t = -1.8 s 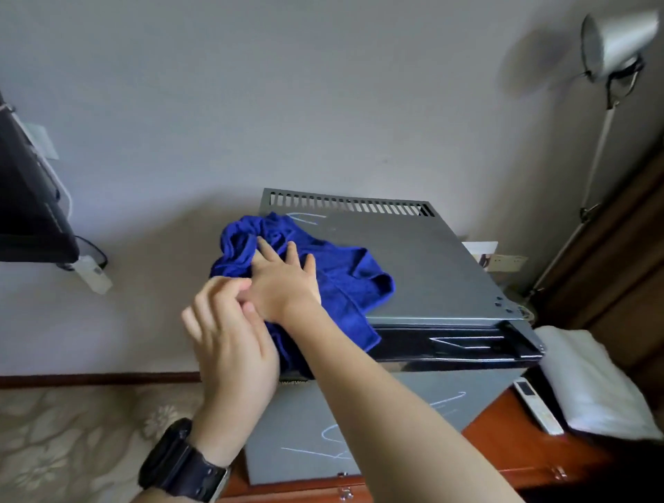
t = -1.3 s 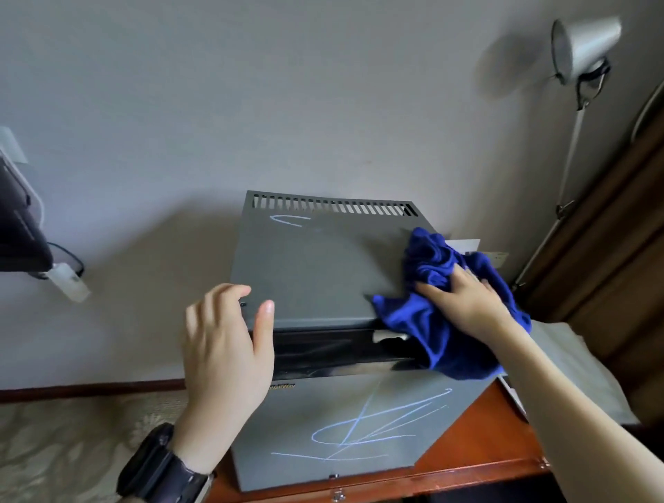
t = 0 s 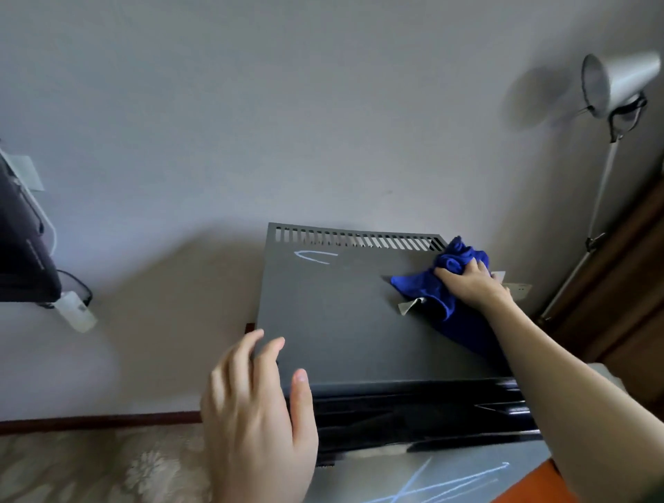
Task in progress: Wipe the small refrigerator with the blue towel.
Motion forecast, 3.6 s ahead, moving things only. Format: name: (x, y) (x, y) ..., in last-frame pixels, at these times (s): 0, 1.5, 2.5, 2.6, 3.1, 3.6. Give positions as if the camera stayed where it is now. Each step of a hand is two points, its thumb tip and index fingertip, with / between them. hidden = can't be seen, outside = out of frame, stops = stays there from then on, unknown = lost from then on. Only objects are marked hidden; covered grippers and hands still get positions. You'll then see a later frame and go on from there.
blue towel: (454, 290) (467, 367) (449, 389) (394, 388) (339, 311) (415, 287)
left hand: (294, 371)/(278, 345) (268, 370)/(255, 329) (276, 367)/(264, 329) (267, 372)/(257, 327) (297, 372)/(284, 342) (287, 371)/(280, 334)
right hand: (431, 268)/(457, 263) (451, 371)/(465, 337) (412, 385)/(423, 333) (320, 393)/(333, 335) (345, 287)/(350, 261) (391, 263)/(400, 245)

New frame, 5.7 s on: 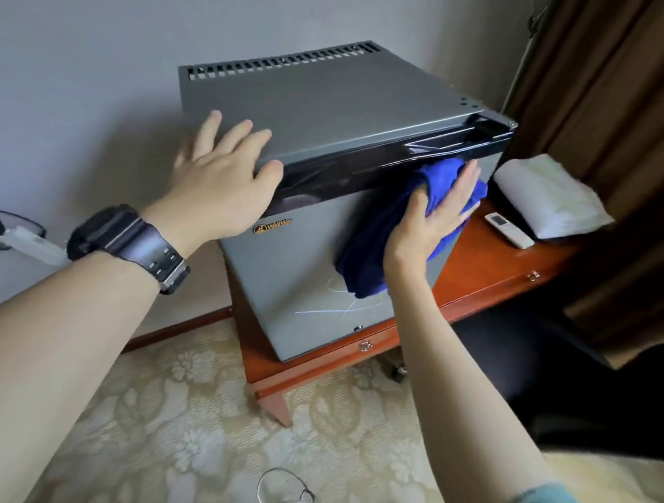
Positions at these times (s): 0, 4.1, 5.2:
blue towel: (405, 223) hidden (304, 326)

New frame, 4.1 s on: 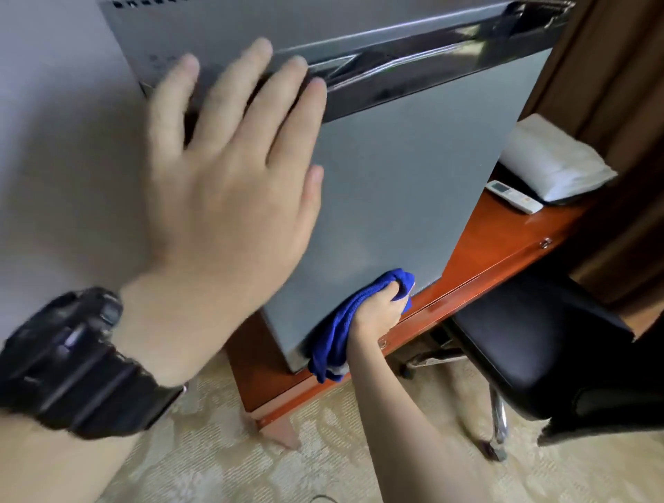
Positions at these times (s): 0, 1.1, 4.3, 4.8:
blue towel: hidden (312, 328) (369, 317) (494, 62)

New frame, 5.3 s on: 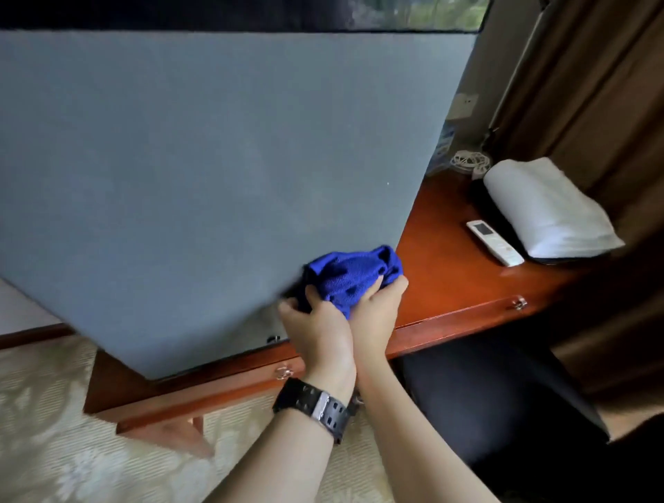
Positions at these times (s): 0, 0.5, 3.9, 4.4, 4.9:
blue towel: (350, 276) (376, 224) hidden outside outside
left hand: (309, 287)/(309, 289) (341, 236)/(338, 240) unknown
right hand: (376, 272)/(374, 280) (415, 213)/(410, 230) unknown

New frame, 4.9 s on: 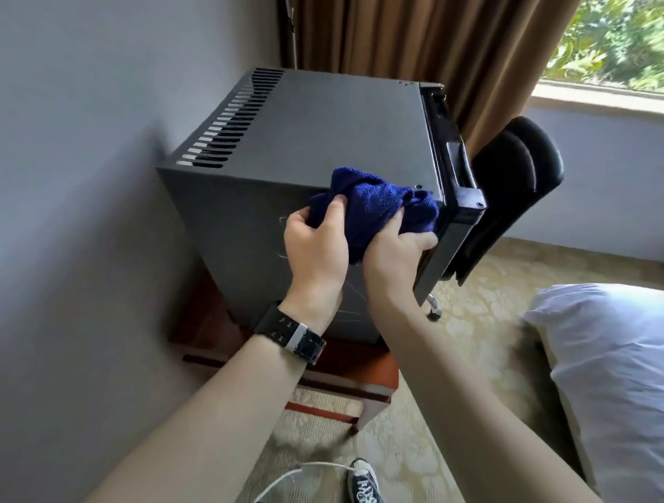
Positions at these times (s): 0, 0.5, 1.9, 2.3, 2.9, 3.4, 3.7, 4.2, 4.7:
blue towel: (371, 211) (347, 246) (406, 216) (364, 335) (319, 265) (287, 194) (285, 301) (281, 315) (211, 191)
left hand: (341, 189)/(343, 205) (316, 243)/(308, 245) (372, 212)/(359, 222) (347, 328)/(342, 327) (289, 253)/(280, 256) (250, 177)/(239, 184) (262, 290)/(257, 291) (260, 310)/(251, 305) (174, 174)/(167, 177)
right hand: (400, 205)/(407, 225) (371, 253)/(380, 257) (435, 210)/(442, 220) (380, 331)/(386, 324) (338, 258)/(351, 262) (311, 190)/(319, 203) (304, 303)/(309, 305) (295, 314)/(306, 306) (230, 187)/(248, 195)

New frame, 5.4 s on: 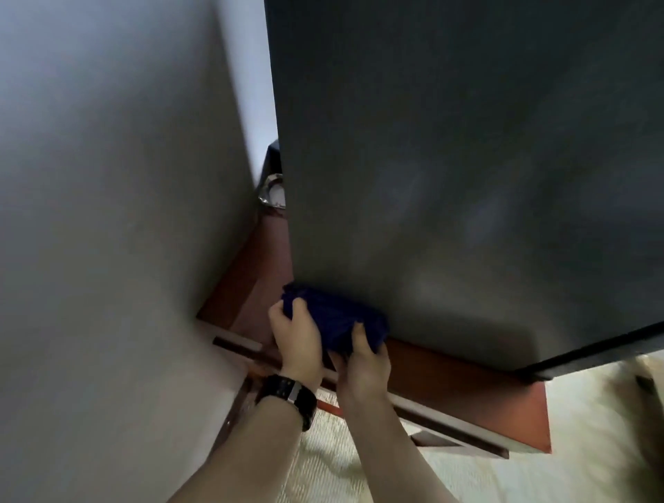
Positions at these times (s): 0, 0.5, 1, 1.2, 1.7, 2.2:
blue towel: (334, 317) (556, 172) outside (608, 312) hidden hidden
left hand: (302, 299)/(295, 289) (483, 114)/(464, 111) outside (541, 274)/(527, 262) unknown
right hand: (352, 321)/(360, 316) (620, 184)/(611, 184) outside (663, 304)/outside unknown

